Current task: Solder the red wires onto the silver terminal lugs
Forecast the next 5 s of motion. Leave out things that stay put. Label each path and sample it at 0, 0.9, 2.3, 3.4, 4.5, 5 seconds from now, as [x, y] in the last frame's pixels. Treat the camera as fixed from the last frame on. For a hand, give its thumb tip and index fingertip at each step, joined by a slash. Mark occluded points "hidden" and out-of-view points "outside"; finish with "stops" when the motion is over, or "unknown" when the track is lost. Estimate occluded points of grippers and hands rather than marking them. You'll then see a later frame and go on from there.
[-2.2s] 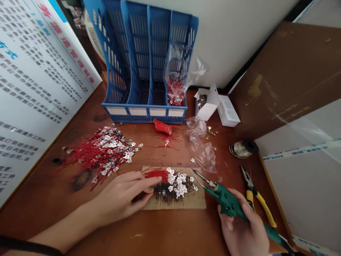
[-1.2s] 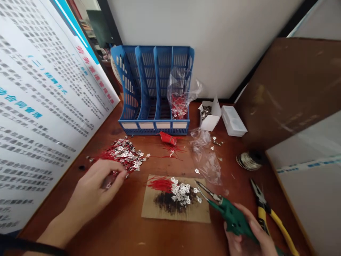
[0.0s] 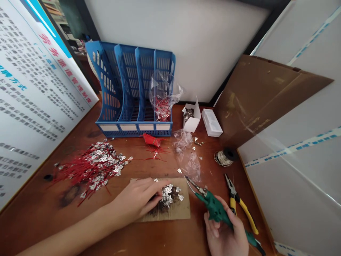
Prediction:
green soldering iron: [216, 208] [216, 208] [214, 208] [182, 218] [181, 223] [183, 223]
thin red wire: hidden hidden [140, 190] [134, 206] [136, 203] [136, 203]
left hand: [157, 193]/[169, 183] [139, 200]/[152, 180] [137, 186]/[146, 174] [128, 206]/[141, 187] [132, 203]/[143, 186] [133, 202]/[143, 188]
right hand: [227, 208]/[215, 199] [224, 206]/[215, 199] [222, 208]/[215, 200] [189, 215]/[183, 203] [189, 221]/[181, 207] [190, 222]/[183, 208]

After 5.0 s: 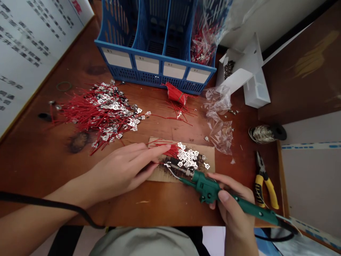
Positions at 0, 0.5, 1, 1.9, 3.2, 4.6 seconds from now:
green soldering iron: [209, 188] [208, 189] [206, 189] [206, 189] [206, 188] [227, 183]
right hand: [219, 190]/[209, 175] [215, 190]/[210, 174] [214, 190]/[209, 175] [212, 189]/[209, 175] [212, 189]/[209, 176] [241, 183]/[229, 171]

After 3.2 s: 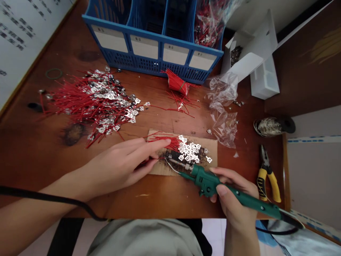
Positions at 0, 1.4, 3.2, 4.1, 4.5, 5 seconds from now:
green soldering iron: [208, 182] [230, 177] [236, 175] [250, 175] [256, 176] [254, 175]
left hand: [154, 158]/[169, 146] [151, 156]/[168, 143] [93, 108]/[89, 104] [212, 174]/[212, 164] [217, 174]/[211, 162] [211, 167]/[216, 161]
right hand: [214, 183]/[211, 170] [246, 178]/[232, 165] [253, 179]/[239, 167] [273, 180]/[250, 165] [283, 182]/[254, 166] [279, 181]/[253, 166]

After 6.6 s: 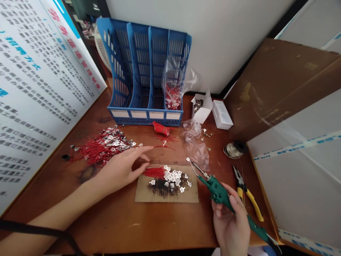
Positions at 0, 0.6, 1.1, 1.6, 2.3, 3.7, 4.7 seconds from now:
green soldering iron: [219, 192] [218, 191] [217, 192] [216, 190] [215, 191] [185, 200] [183, 205]
thin red wire: hidden [153, 166] [150, 175] [145, 181] stops
left hand: [146, 164]/[152, 150] [147, 161]/[156, 153] [144, 174]/[157, 163] [141, 180]/[155, 166] [130, 185]/[130, 188] [135, 182]/[149, 164] [137, 183]/[152, 166]
right hand: [229, 193]/[223, 185] [228, 192]/[222, 184] [228, 192]/[222, 185] [224, 190]/[220, 184] [223, 192]/[220, 185] [193, 199]/[186, 187] [189, 201]/[186, 193]

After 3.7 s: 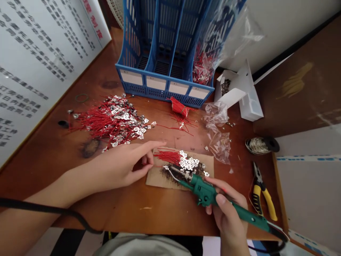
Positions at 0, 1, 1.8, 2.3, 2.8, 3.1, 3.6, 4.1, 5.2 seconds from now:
green soldering iron: [206, 193] [201, 196] [200, 196] [199, 195] [199, 195] [199, 195] [200, 195] [201, 195] [212, 196]
right hand: [217, 193]/[207, 178] [210, 194]/[204, 184] [208, 196]/[203, 183] [205, 196]/[203, 183] [205, 197]/[204, 186] [205, 195]/[204, 187] [205, 194]/[204, 186] [207, 196]/[206, 187] [224, 196]/[217, 185]

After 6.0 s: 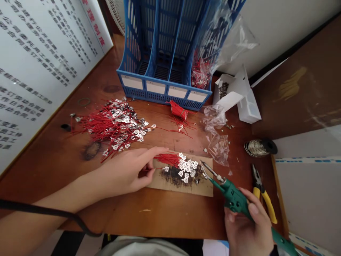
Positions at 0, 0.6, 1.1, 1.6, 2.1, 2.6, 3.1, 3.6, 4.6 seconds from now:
green soldering iron: [235, 198] [236, 196] [234, 194] [232, 193] [245, 197] [248, 198] [249, 197] [246, 196] [245, 195]
left hand: [149, 169]/[169, 152] [152, 166]/[169, 156] [117, 133]/[117, 118] [137, 144]/[137, 148] [188, 182]/[198, 178] [182, 180]/[194, 179] [172, 174]/[187, 173] [180, 176]/[190, 172] [181, 174]/[185, 169]

